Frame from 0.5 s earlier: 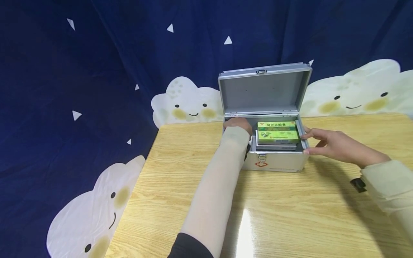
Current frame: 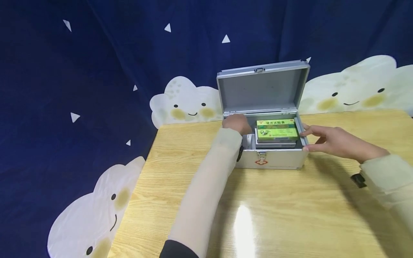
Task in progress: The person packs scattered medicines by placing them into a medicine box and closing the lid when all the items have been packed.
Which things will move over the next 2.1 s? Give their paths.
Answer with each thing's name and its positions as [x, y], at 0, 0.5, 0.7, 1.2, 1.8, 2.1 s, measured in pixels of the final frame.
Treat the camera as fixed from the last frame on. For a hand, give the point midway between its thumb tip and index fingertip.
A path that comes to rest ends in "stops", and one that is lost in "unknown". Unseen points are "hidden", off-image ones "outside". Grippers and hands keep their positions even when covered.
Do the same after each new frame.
white and blue medicine carton: [246, 141] [237, 141] stops
left hand: [248, 131] [246, 124] [241, 119] [230, 112] [218, 95] unknown
right hand: [302, 141] [302, 142] [302, 142] [303, 142] [303, 114] unknown

